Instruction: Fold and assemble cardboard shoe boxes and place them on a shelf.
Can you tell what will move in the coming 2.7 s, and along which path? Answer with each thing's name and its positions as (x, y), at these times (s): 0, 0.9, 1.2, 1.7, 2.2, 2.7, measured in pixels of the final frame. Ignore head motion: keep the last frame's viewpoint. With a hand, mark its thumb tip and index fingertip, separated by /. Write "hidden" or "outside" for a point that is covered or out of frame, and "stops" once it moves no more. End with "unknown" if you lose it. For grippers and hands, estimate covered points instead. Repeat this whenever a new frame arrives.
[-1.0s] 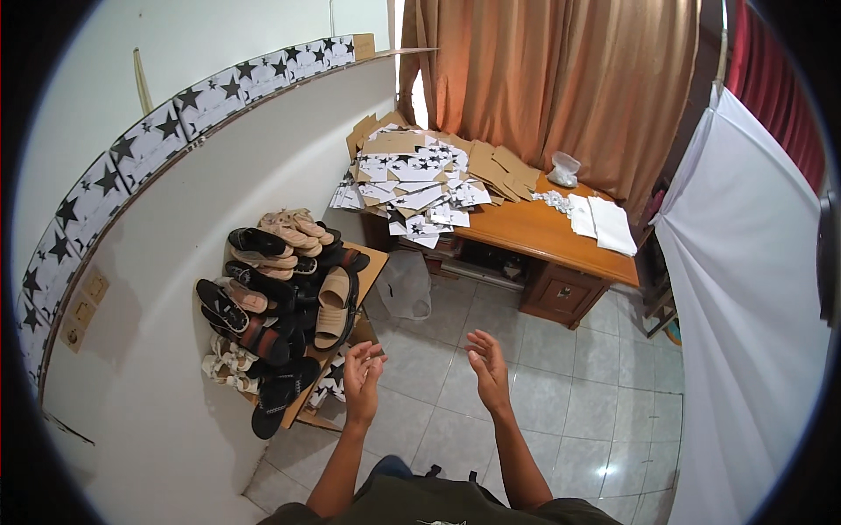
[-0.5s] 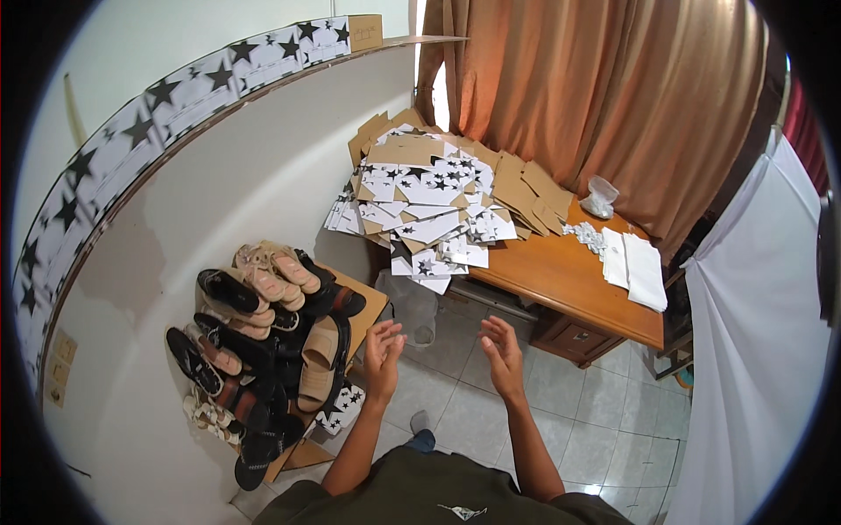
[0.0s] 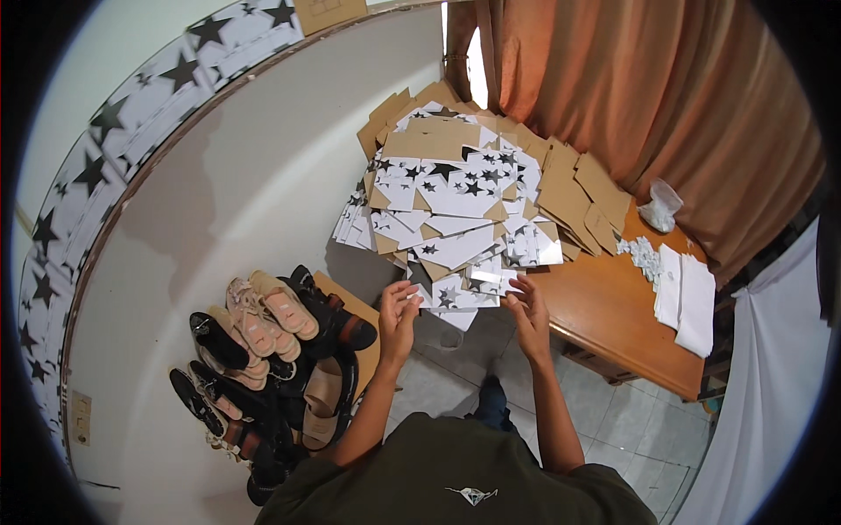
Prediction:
flat star-patterned cardboard shoe box: (436, 172) (436, 172) (443, 175) (438, 176) (450, 144) (500, 141)
left hand: (412, 298)/(407, 284) (441, 216)/(432, 213) (436, 216)/(424, 214) (428, 208)/(406, 215) (432, 168)/(428, 185) (508, 164)/(481, 163)
right hand: (508, 299)/(515, 277) (493, 206)/(497, 199) (493, 205)/(502, 197) (494, 196)/(501, 191) (528, 179)/(541, 176) (569, 219)/(579, 209)

